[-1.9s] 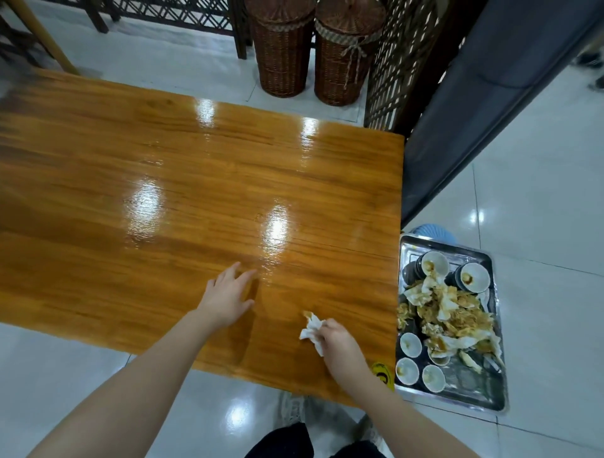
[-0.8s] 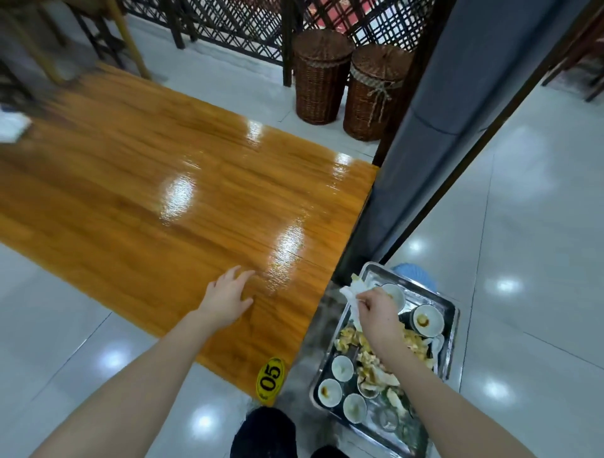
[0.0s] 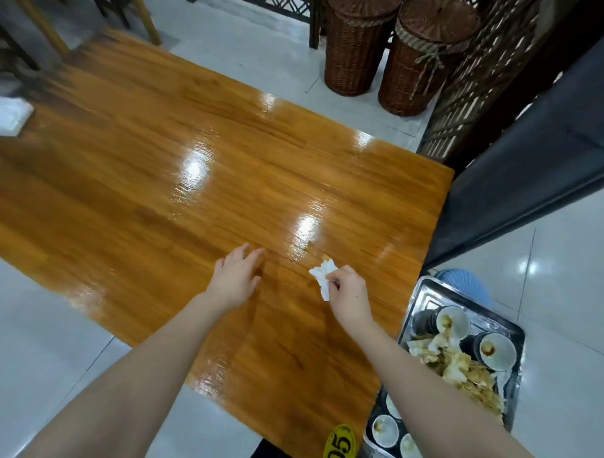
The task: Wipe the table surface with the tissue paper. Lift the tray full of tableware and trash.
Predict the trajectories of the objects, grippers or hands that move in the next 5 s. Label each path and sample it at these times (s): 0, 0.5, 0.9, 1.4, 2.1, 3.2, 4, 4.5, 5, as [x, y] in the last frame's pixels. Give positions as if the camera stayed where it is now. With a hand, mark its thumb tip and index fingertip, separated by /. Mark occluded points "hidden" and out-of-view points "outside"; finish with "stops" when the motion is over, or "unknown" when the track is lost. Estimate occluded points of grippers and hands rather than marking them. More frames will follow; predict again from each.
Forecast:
crumpled white tissue: [324, 276] [328, 230] [273, 285] [328, 241] [362, 303] [468, 408] [496, 333] [489, 346] [486, 350]
left hand: [259, 273]/[261, 242] [244, 261]/[245, 235] [241, 268]/[243, 241] [228, 282]/[228, 252] [290, 328]/[289, 293] outside outside outside outside
right hand: [337, 280]/[326, 275] [335, 229]/[329, 230] [283, 290]/[273, 281] [333, 249]/[330, 248] [384, 326]/[373, 318] outside [577, 376]/[557, 368] [561, 378]/[548, 378] [553, 367]/[539, 370]

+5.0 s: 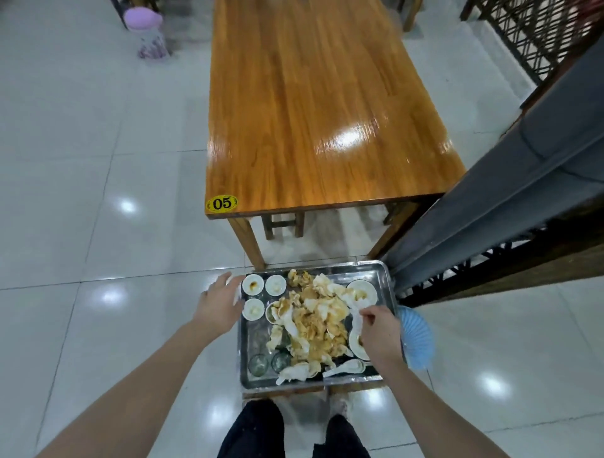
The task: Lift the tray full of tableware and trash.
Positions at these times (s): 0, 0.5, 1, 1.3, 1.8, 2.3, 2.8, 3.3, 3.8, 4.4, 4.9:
crumpled white tissue: [355, 308] [351, 336] [346, 334] [346, 334] [346, 334] [346, 334] [346, 339] [362, 340] [409, 362] outside outside
metal tray of tableware and trash: [316, 326] [316, 326] [316, 326] [316, 326] [316, 326] [317, 322] [318, 328] [324, 327] [343, 347] [558, 431] outside
left hand: [241, 297]/[242, 272] [261, 348]/[254, 321] [262, 352]/[256, 331] [246, 334]/[247, 321] [242, 329]/[239, 310] [253, 330]/[247, 306] [247, 330]/[243, 310] [233, 329]/[228, 302] [212, 328]/[211, 285] [377, 318]/[383, 263] outside
right hand: [369, 313]/[360, 310] [379, 336]/[368, 332] [383, 340]/[379, 326] [376, 330]/[373, 315] [394, 321]/[393, 305] [387, 315]/[392, 294] [390, 315]/[394, 295] [422, 314]/[425, 288] [501, 352]/[512, 313] outside outside

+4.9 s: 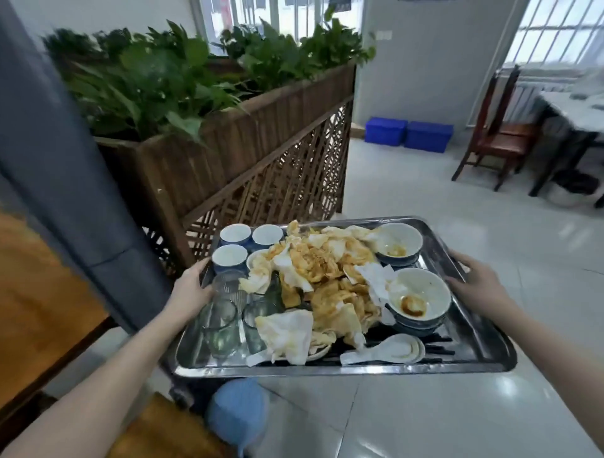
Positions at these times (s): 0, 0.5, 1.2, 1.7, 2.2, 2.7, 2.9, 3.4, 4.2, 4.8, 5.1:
crumpled white tissue: [377, 284] [461, 193] [466, 121] [464, 101] [451, 88] [444, 79] [444, 78] [446, 72] [452, 69] [454, 74] [453, 83]
metal tray of tableware and trash: [332, 293] [420, 197] [439, 124] [445, 103] [434, 90] [430, 81] [431, 80] [434, 74] [441, 70] [445, 74] [445, 83]
left hand: [218, 285]/[212, 258] [336, 182]/[330, 165] [388, 110]/[386, 102] [404, 97]/[400, 90] [406, 82]/[402, 78] [406, 73]/[403, 70] [409, 73]/[406, 70] [412, 68]/[410, 66] [423, 65]/[422, 63] [427, 69]/[426, 68] [427, 77]/[427, 75]
right hand: [448, 284]/[447, 255] [527, 197]/[531, 178] [505, 126]/[513, 115] [498, 102]/[502, 93] [474, 90]/[478, 82] [465, 81]/[470, 75] [464, 79]/[468, 73] [464, 71]/[467, 67] [468, 68]/[471, 64] [468, 72]/[471, 69] [466, 81]/[468, 78]

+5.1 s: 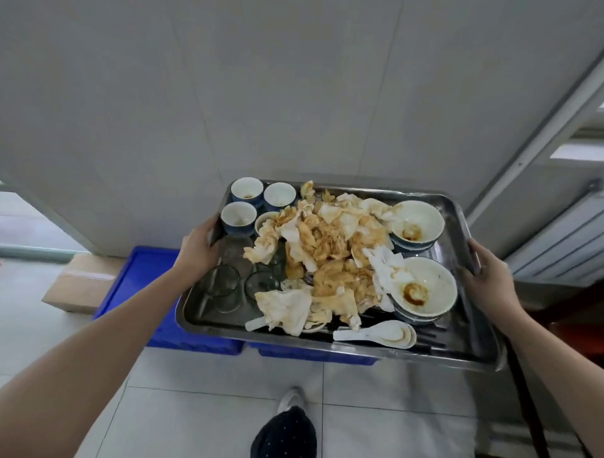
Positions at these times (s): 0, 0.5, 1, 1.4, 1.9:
crumpled white tissue: [384, 269] [363, 287] [347, 301] [345, 308] [345, 308]
metal tray of tableware and trash: [340, 269] [334, 287] [326, 300] [323, 304] [323, 304]
left hand: [230, 235]/[229, 210] [267, 265]/[265, 249] [269, 283]/[267, 269] [270, 290]/[265, 274] [269, 291]/[265, 276]
right hand: [457, 270]/[466, 239] [404, 285]/[411, 267] [382, 298]/[385, 284] [378, 302]/[382, 289] [377, 302]/[381, 289]

